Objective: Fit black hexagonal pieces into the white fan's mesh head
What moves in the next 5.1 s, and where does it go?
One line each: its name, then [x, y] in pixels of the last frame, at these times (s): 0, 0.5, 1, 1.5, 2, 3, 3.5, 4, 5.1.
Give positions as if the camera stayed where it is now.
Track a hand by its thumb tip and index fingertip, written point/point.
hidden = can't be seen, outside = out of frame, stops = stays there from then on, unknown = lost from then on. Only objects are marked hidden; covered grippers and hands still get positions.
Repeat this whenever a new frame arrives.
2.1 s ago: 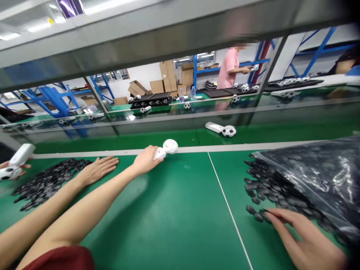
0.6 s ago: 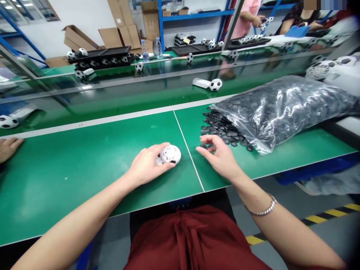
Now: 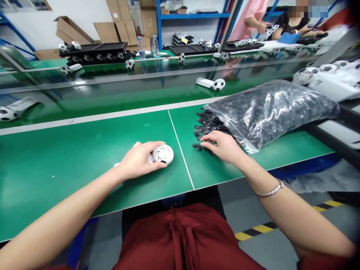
white handheld fan with mesh head: [148, 158] [147, 153] stops
black hexagonal piece: [163, 162] [155, 160] stops
black hexagonal piece: hidden hidden [174, 162] [166, 162] [166, 163] [167, 166] [181, 167] [165, 165] [166, 162]
left hand: [165, 164]/[165, 144] [169, 170]/[170, 147] [167, 170]/[170, 146] [172, 169]/[170, 146] [172, 170]/[170, 147] [172, 173]/[169, 147] [171, 173]/[169, 146] [174, 175]/[170, 147] [170, 168]/[168, 148]
right hand: [202, 143]/[200, 142] [192, 148]/[192, 146] [178, 159]/[174, 155] [169, 161]/[170, 158] [170, 162]/[173, 157] [171, 165]/[169, 168] [185, 169]/[177, 169] [168, 163]/[166, 165] [170, 162]/[170, 163]

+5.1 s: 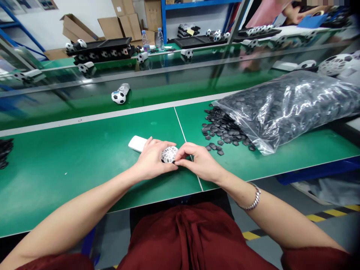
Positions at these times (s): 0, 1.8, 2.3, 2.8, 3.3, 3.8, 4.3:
white handheld fan with mesh head: [154, 150] hidden hidden [165, 148] stops
black hexagonal piece: [173, 161] hidden hidden [158, 167] [158, 168] [160, 167] [159, 165]
black hexagonal piece: hidden hidden [190, 140] [184, 149] [177, 164] [170, 168] [169, 165]
right hand: [177, 161]/[178, 163] [201, 139]/[200, 141] [191, 140]/[186, 138] [186, 151]/[177, 150] [180, 163]/[181, 164] [172, 166]/[174, 168] [168, 167]/[174, 164]

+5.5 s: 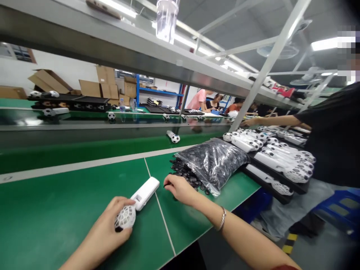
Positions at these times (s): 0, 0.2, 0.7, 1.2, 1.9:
black hexagonal piece: [166, 185] [155, 198] [140, 215] [134, 219] [132, 218]
right hand: [168, 185]/[165, 185] [156, 200]/[151, 201] [144, 212]/[141, 217] [135, 217]/[135, 217] [133, 217]/[137, 215]

